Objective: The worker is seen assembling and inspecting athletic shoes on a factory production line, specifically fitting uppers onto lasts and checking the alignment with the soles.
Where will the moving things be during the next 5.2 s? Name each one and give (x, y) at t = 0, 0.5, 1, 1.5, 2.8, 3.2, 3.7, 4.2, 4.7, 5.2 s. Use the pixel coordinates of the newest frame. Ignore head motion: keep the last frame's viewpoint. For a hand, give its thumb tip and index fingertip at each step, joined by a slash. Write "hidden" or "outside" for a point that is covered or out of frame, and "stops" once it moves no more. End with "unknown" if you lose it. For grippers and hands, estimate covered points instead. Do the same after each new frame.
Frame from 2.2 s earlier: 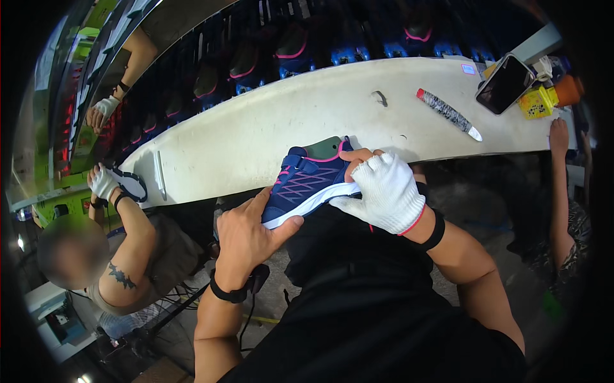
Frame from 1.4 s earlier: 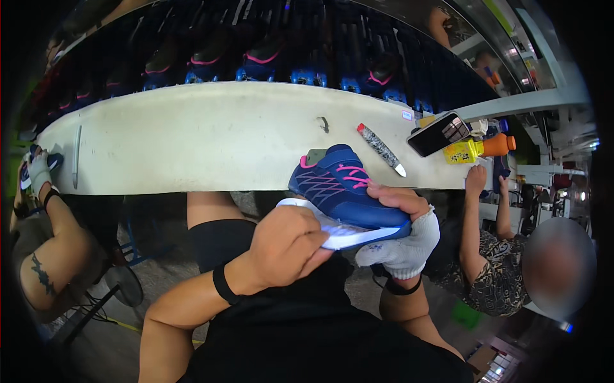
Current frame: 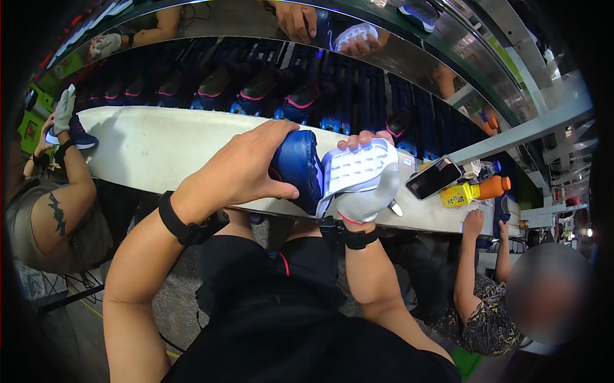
navy and pink shoe upper on a last: (297, 168) (340, 172) (375, 188) (355, 187) (317, 191) (273, 197) (265, 212) (264, 212) (375, 212) (380, 208)
white and navy shoe sole: (355, 169) (366, 168) (387, 179) (379, 184) (314, 226) (274, 221) (281, 234) (288, 236) (368, 243) (371, 231)
navy and pink shoe upper on a last: (300, 101) (300, 101) (300, 101) (300, 101) (300, 101) (300, 101) (300, 101) (300, 101) (300, 101) (336, 103)
left hand: (290, 190)/(299, 127) (324, 192)/(330, 148) (352, 205)/(359, 164) (353, 186)/(365, 142) (305, 265)/(330, 186) (255, 250)/(255, 197) (248, 266)/(233, 166) (250, 250)/(234, 184) (315, 177)/(313, 159) (337, 110)/(329, 98)
right hand: (390, 165)/(377, 133) (391, 152)/(367, 121) (397, 177)/(387, 159) (407, 155)/(389, 132) (305, 229)/(330, 218) (270, 236)/(289, 222) (273, 253)/(287, 233) (283, 215)/(290, 196) (346, 288)/(404, 224) (389, 258)/(427, 226)

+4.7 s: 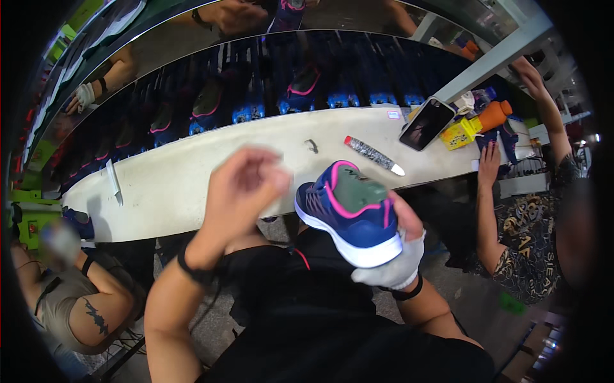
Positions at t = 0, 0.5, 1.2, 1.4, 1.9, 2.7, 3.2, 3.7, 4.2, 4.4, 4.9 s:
navy and pink shoe upper on a last: (347, 206) (363, 187) hidden hidden hidden hidden hidden hidden hidden hidden hidden
white and navy shoe sole: (343, 247) (358, 218) hidden hidden hidden hidden hidden hidden hidden hidden hidden
navy and pink shoe upper on a last: (302, 88) (294, 80) (264, 178) (238, 184) (267, 210) (275, 214) (242, 219) (232, 218) (224, 228) (224, 232) (238, 230)
white and navy shoe sole: hidden outside outside outside (380, 205) (288, 250) (249, 250) (240, 242) (231, 247) (231, 250) (249, 253)
left hand: (283, 178)/(277, 157) (299, 85)/(287, 76) (239, 174)/(226, 156) (293, 180)/(298, 152) (266, 227)/(263, 211) (287, 262)/(258, 251) (262, 275)/(229, 197) (235, 260)/(209, 223) (229, 261)/(199, 227) (228, 265)/(196, 223) (229, 282)/(220, 227)
right hand: (349, 280)/(393, 200) (389, 236)/(427, 184) outside outside (427, 225)/(406, 159) (297, 256)/(317, 240) (256, 258)/(275, 242) (272, 235)/(291, 219) (258, 247)/(265, 224) (255, 245)/(264, 225) (280, 244)/(294, 216)

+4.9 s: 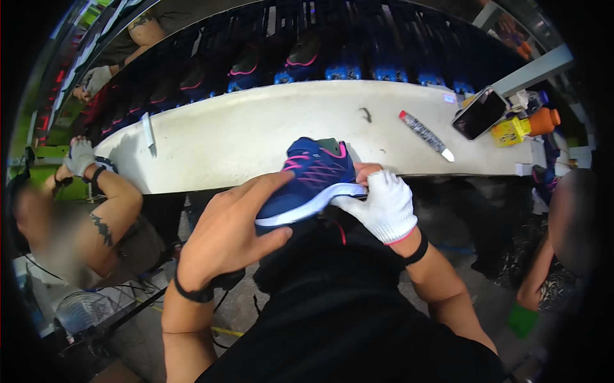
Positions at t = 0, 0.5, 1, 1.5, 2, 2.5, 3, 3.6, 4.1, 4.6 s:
navy and pink shoe upper on a last: (309, 178) (385, 174) (382, 175) (293, 163) (295, 135) (350, 132) (363, 126) (287, 131) (273, 134) (271, 130)
white and navy shoe sole: (312, 207) (392, 212) (383, 213) (330, 151) (354, 121) (377, 125) (392, 117) (357, 123) (308, 113) (283, 114)
left hand: (286, 234)/(289, 173) (376, 220)/(368, 199) (353, 206)/(348, 178) (305, 196)/(296, 125) (298, 164)/(286, 103) (337, 169)/(325, 113) (347, 168)/(330, 112) (297, 160)/(277, 99) (281, 159)/(265, 103) (284, 164)/(265, 104)
right hand: (338, 206)/(358, 179) (389, 243)/(426, 181) (399, 239)/(426, 190) (343, 220)/(333, 100) (397, 114)/(369, 68) (404, 124)/(375, 72) (408, 105)/(394, 82) (408, 106)/(396, 89) (327, 87)/(328, 62) (284, 97)/(277, 80)

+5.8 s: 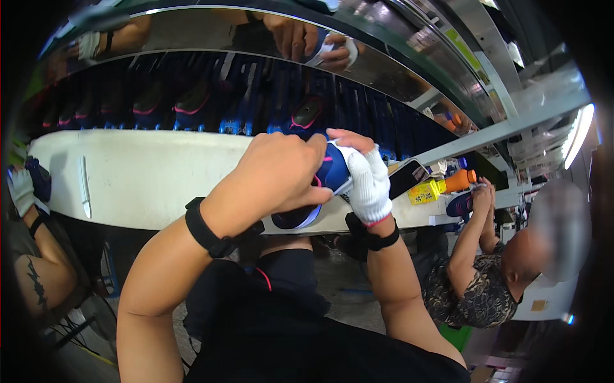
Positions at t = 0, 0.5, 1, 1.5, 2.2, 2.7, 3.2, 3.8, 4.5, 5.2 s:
navy and pink shoe upper on a last: (321, 180) (322, 171) (335, 182) (314, 186) (310, 166) (357, 207) (434, 251) (426, 243) (437, 249) (428, 242)
white and navy shoe sole: (342, 178) (338, 174) (347, 189) (337, 171) (331, 154) (356, 177) (426, 239) (416, 230) (429, 236) (421, 225)
left hand: (322, 193)/(306, 157) (332, 167)/(308, 132) (343, 187)/(325, 152) (318, 202)/(297, 152) (327, 167)/(295, 132) (247, 186)/(245, 177) (227, 187)/(223, 188) (231, 195)/(225, 192) stops
right hand: (348, 155)/(338, 141) (371, 126)/(335, 110) (358, 141)/(335, 129) (374, 148)/(331, 125) (281, 213)/(326, 158) (320, 231)/(361, 204) (434, 263)/(425, 238) (430, 267)/(426, 233) (438, 277)/(426, 227) (426, 272)/(420, 225)

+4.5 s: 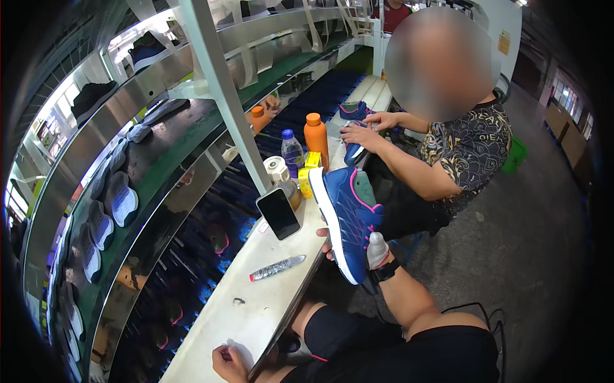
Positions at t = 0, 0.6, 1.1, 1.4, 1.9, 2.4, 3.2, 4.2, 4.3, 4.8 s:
navy and pink shoe upper on a last: (349, 218) (339, 222) (286, 255) (234, 335) (227, 332) (211, 338) (214, 336) (219, 346) (220, 349) (224, 347)
white and navy shoe sole: (328, 225) (315, 226) (256, 240) (223, 317) (235, 313) (236, 287) (225, 311) (254, 291) (256, 290) (243, 301)
left hand: (228, 347)/(227, 349) (228, 346)/(227, 347) (235, 344)/(221, 335) (254, 343)/(194, 323) (241, 348)/(199, 318) (223, 351)/(184, 332) (234, 347)/(192, 323) (240, 360)/(197, 338) (241, 362)/(195, 343) (244, 357)/(202, 341)
right hand: (375, 237)/(327, 214) (362, 247)/(325, 217) (298, 303)/(289, 249) (267, 339)/(244, 306) (249, 344)/(221, 298) (232, 307)/(219, 276) (226, 312)/(212, 291) (266, 244)/(234, 247) (269, 242)/(238, 245) (263, 265)/(231, 266)

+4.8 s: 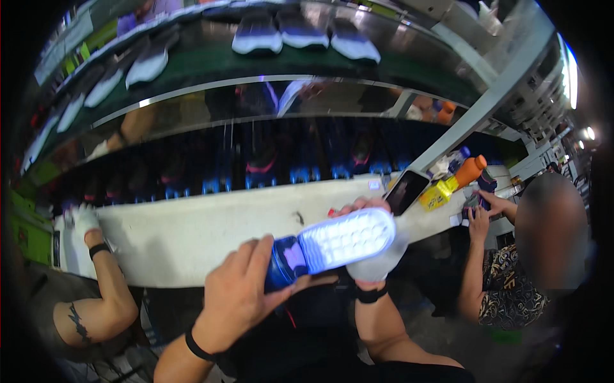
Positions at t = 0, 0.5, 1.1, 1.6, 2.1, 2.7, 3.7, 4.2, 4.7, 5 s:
navy and pink shoe upper on a last: (286, 262) (303, 263) (301, 259) (300, 258) (299, 240) (307, 223) (331, 232) (312, 228) stops
white and navy shoe sole: (346, 238) (340, 254) (333, 248) (339, 251) (323, 234) (334, 214) (342, 224) (330, 222) stops
white and navy shoe sole: (354, 41) (354, 41) (369, 92) (378, 60) stops
left hand: (291, 284)/(269, 239) (298, 287)/(289, 244) (295, 282)/(283, 237) (295, 281)/(297, 233) (298, 264)/(296, 216) (300, 243)/(296, 196) (320, 253)/(313, 216) (319, 224)/(306, 188) (312, 215)/(296, 179) (317, 219)/(303, 181)
right hand: (404, 232)/(367, 201) (371, 76)/(382, 63) (351, 167)/(352, 161) (415, 87)/(424, 64) (308, 259)/(317, 201) (349, 220)/(333, 176) (341, 216)/(336, 206) (335, 187)/(324, 176) (327, 171)/(312, 160) (331, 178)/(324, 173)

